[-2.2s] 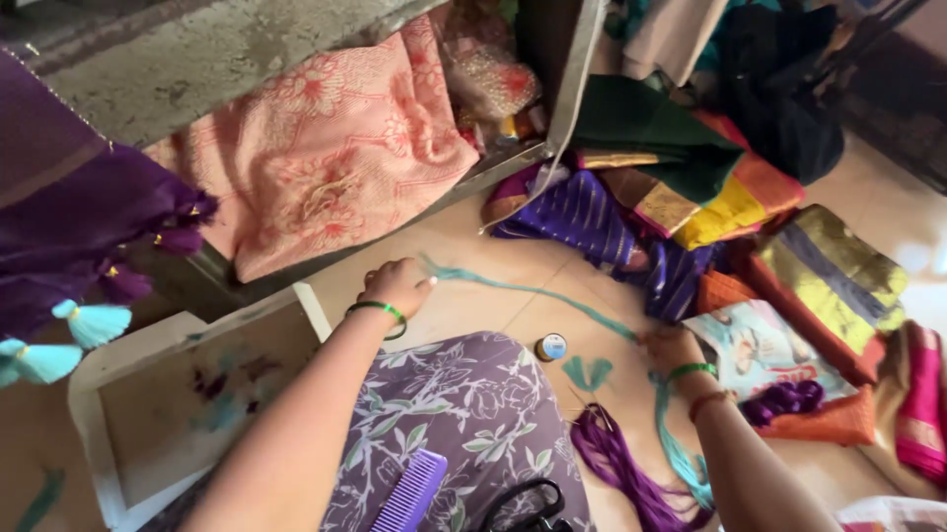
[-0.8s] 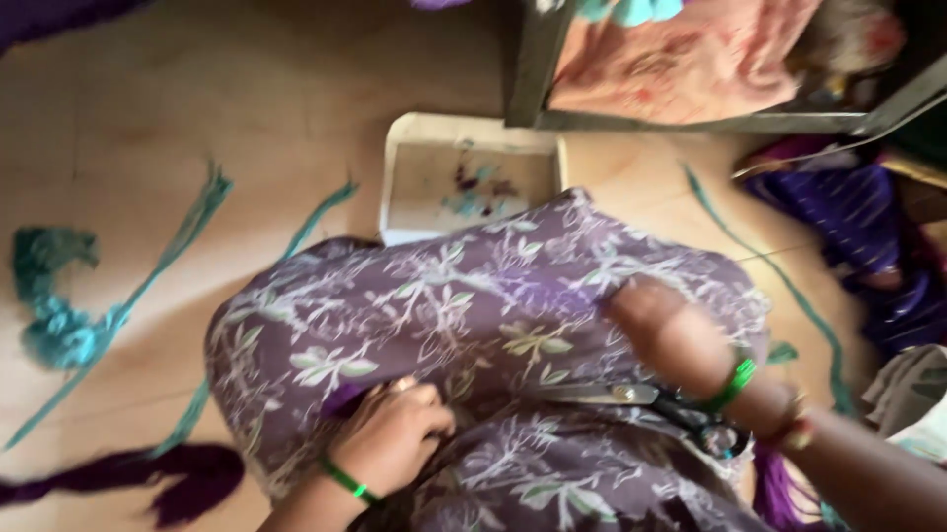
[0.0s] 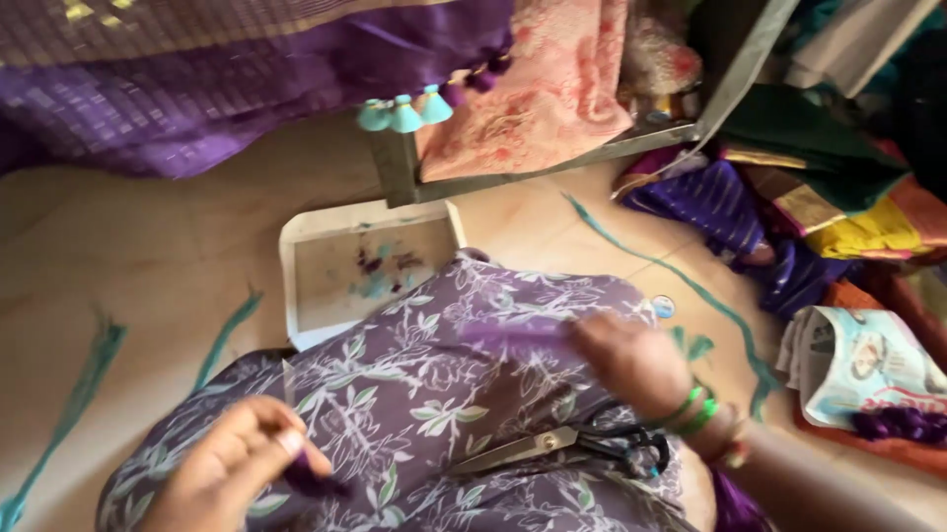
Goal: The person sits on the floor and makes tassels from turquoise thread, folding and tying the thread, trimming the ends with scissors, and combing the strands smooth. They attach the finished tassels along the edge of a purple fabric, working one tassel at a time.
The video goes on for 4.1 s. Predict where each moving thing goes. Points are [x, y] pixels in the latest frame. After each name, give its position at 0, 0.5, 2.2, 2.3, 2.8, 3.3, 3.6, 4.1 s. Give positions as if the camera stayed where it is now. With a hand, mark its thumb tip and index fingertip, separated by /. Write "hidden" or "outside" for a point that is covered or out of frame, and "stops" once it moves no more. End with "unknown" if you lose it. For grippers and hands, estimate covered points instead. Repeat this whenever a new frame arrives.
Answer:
purple plastic comb: [533, 337] [696, 259] hidden hidden hidden hidden hidden hidden
small purple thread bundle: [308, 473] hidden hidden hidden [427, 280] [430, 305] [430, 283] [428, 288]
purple fabric with gold stripes: [207, 74] [207, 74] [207, 74] [207, 74] [207, 74] [59, 133] [0, 96] outside
left hand: [296, 443]/[303, 434] [563, 277]/[568, 265] [360, 302]/[357, 301] [403, 332]/[403, 330] [437, 309]/[434, 315] [389, 231]/[409, 257] [394, 245]/[410, 246] [394, 251]/[410, 252]
right hand: [608, 319]/[598, 310] [706, 296]/[726, 295] unknown

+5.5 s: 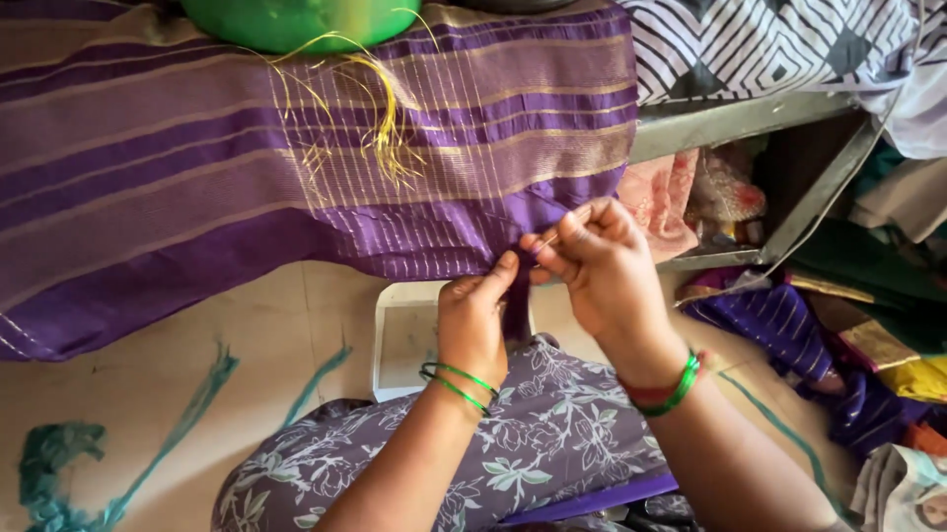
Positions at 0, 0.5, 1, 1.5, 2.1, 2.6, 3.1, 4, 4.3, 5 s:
purple plastic comb: [592, 499] [592, 499] [592, 499] [592, 499] [592, 499] [584, 434] [624, 280] [605, 288] [647, 447] [599, 452]
small purple thread bundle: [518, 296] [554, 226] [543, 333] [516, 299] [518, 306] [512, 309] [511, 318] [506, 310] [514, 311] [535, 310]
purple fabric with gold stripes: [311, 163] [303, 160] [307, 161] [301, 158] [336, 150] [312, 156] [304, 151] [287, 156] [277, 166] [307, 157]
left hand: [510, 255]/[535, 268] [513, 251]/[532, 268] [520, 298]/[529, 285] [511, 297]/[525, 293] [523, 260]/[514, 276] [525, 263]/[537, 273] [525, 268]/[539, 283] [516, 264]/[526, 281] [523, 277]/[530, 300] [530, 299]/[529, 298]
right hand: [569, 216]/[574, 224] [643, 151]/[649, 151] [625, 337]/[600, 337] [536, 259]/[520, 285] [584, 403]/[575, 406] [579, 435]/[564, 420] [607, 301]/[560, 274] [596, 292]/[560, 270] [572, 356]/[547, 321] [544, 302]/[526, 310]

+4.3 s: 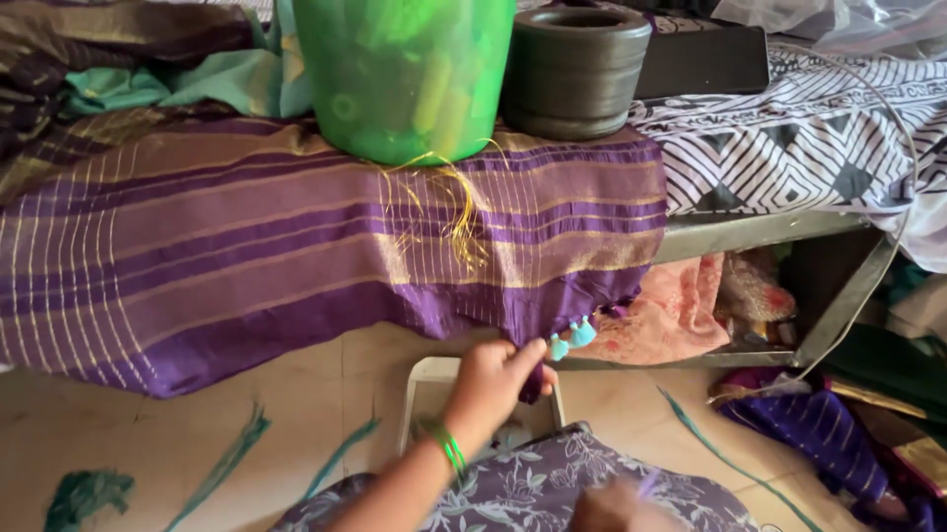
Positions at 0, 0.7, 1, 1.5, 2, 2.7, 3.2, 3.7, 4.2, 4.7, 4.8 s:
purple plastic comb: [645, 491] [602, 488] [583, 487] stops
small purple thread bundle: [531, 381] [551, 382] [567, 386] [552, 380] [559, 379] [550, 379] [540, 368] [536, 369] [536, 390] [542, 365] [542, 373]
single gold thread: hidden hidden hidden [501, 234] [558, 411] [560, 398] [557, 396] [574, 357] [541, 386] [554, 408] [562, 401]
purple fabric with gold stripes: [340, 244] [367, 236] stops
left hand: [541, 349]/[547, 372] [546, 370]/[546, 369] [557, 369]/[564, 373] [559, 360]/[565, 365] [552, 360]/[561, 364] [545, 355]/[554, 358] [533, 346]/[542, 349] [534, 345]/[544, 349] [542, 361]/[552, 364] [537, 340]/[547, 347] [535, 340]/[543, 348]
right hand: [585, 426]/[562, 390] [560, 376]/[543, 382] [584, 376]/[591, 376] [526, 245]/[537, 238] [582, 430]/[583, 427] [583, 401]/[571, 369] [614, 429]/[597, 400] [795, 350]/[776, 353] [551, 426]/[528, 360] [599, 445]/[582, 384] [616, 427]/[597, 383]

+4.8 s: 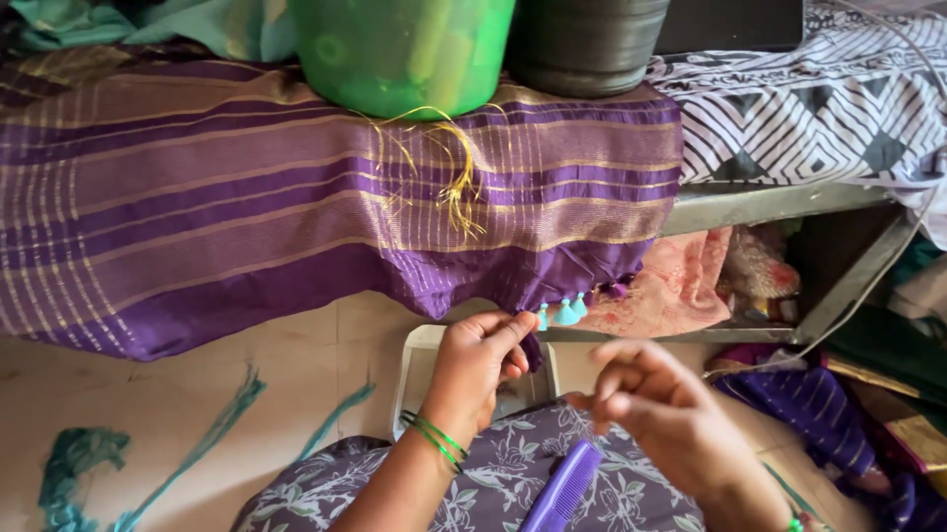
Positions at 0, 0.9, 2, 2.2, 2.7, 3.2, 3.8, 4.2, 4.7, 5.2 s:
small purple thread bundle: [531, 352] [506, 356] [509, 358] [512, 350] [503, 338] [503, 348] [509, 336] [529, 338] [537, 339] [527, 342]
single gold thread: [550, 381] [517, 323] [530, 331] [520, 337] [515, 319] [539, 337] [523, 320] [535, 331] [532, 327] [531, 323]
left hand: [526, 317]/[534, 326] [526, 340]/[525, 346] [512, 340]/[516, 334] [511, 340]/[511, 333] [517, 334]/[513, 330] [517, 341]/[519, 335] [523, 335]/[519, 330] [532, 338]/[522, 336] [526, 332]/[515, 332] [517, 317]/[520, 326]
right hand: [606, 411]/[589, 364] [531, 323]/[522, 315] [560, 346]/[553, 334] [541, 359]/[531, 350] [520, 313]/[518, 303] [573, 352]/[558, 348] [525, 321]/[521, 310] [545, 326]/[538, 328] [541, 324]/[537, 329] [536, 325]/[536, 328]

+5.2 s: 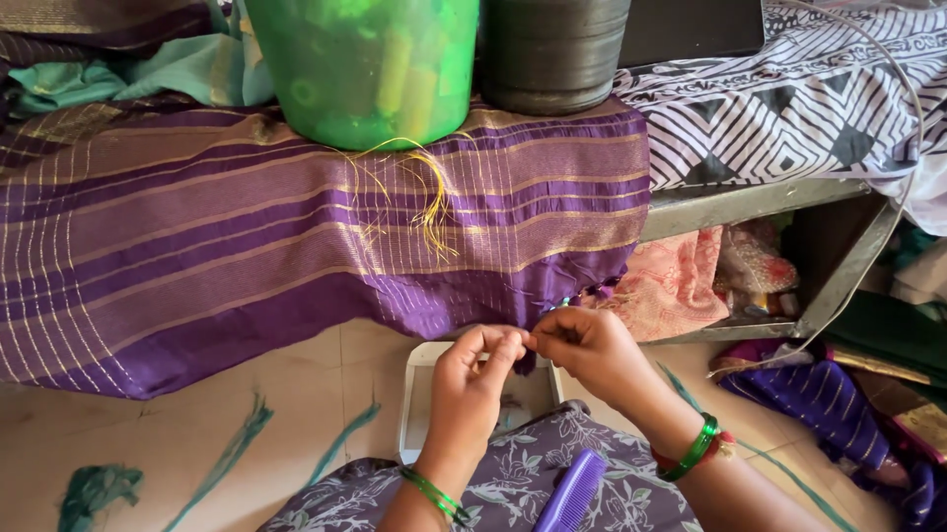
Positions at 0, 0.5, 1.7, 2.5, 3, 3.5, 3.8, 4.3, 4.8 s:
left hand: [511, 337]/[515, 346] [505, 342]/[501, 342] [528, 375]/[522, 378] [529, 363]/[526, 362] [527, 361]/[525, 361] [538, 373]/[537, 366] [516, 364]/[521, 332] [505, 345]/[503, 339] [514, 344]/[512, 348]
right hand: [532, 343]/[533, 346] [534, 342]/[538, 345] [555, 343]/[553, 332] [549, 361]/[523, 321] [547, 356]/[542, 341] [554, 337]/[561, 334] [544, 357]/[542, 353] [545, 349]/[541, 342] [552, 353]/[547, 344]

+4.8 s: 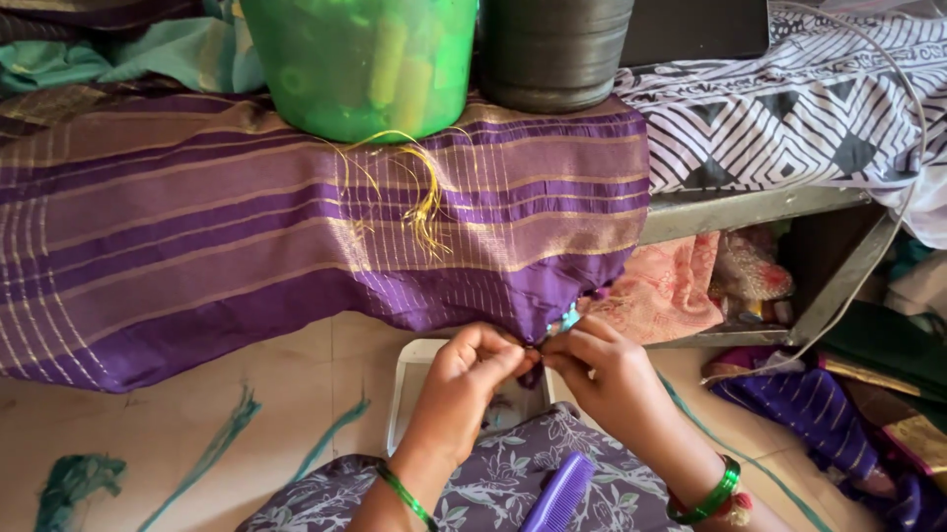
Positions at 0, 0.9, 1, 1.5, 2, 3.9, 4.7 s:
black-handled scissors: hidden outside outside hidden hidden [662, 495] [705, 460]
small purple thread bundle: [531, 372] [532, 355] [530, 364] [534, 381] [550, 378] [524, 380] [509, 355]
single gold thread: [534, 349] [528, 318] [528, 325] [546, 345] [550, 341] [509, 352] hidden
left hand: [514, 344]/[512, 349] [521, 322]/[522, 323] [523, 327]/[521, 327] [540, 349]/[534, 346] [526, 336]/[515, 348] [489, 364]/[486, 369] [513, 336]/[519, 335]
right hand: [552, 354]/[548, 345] [543, 326]/[539, 308] [548, 332]/[537, 322] [569, 353]/[556, 337] [580, 330]/[580, 327] [683, 524]/[668, 502] [715, 505]/[734, 472]

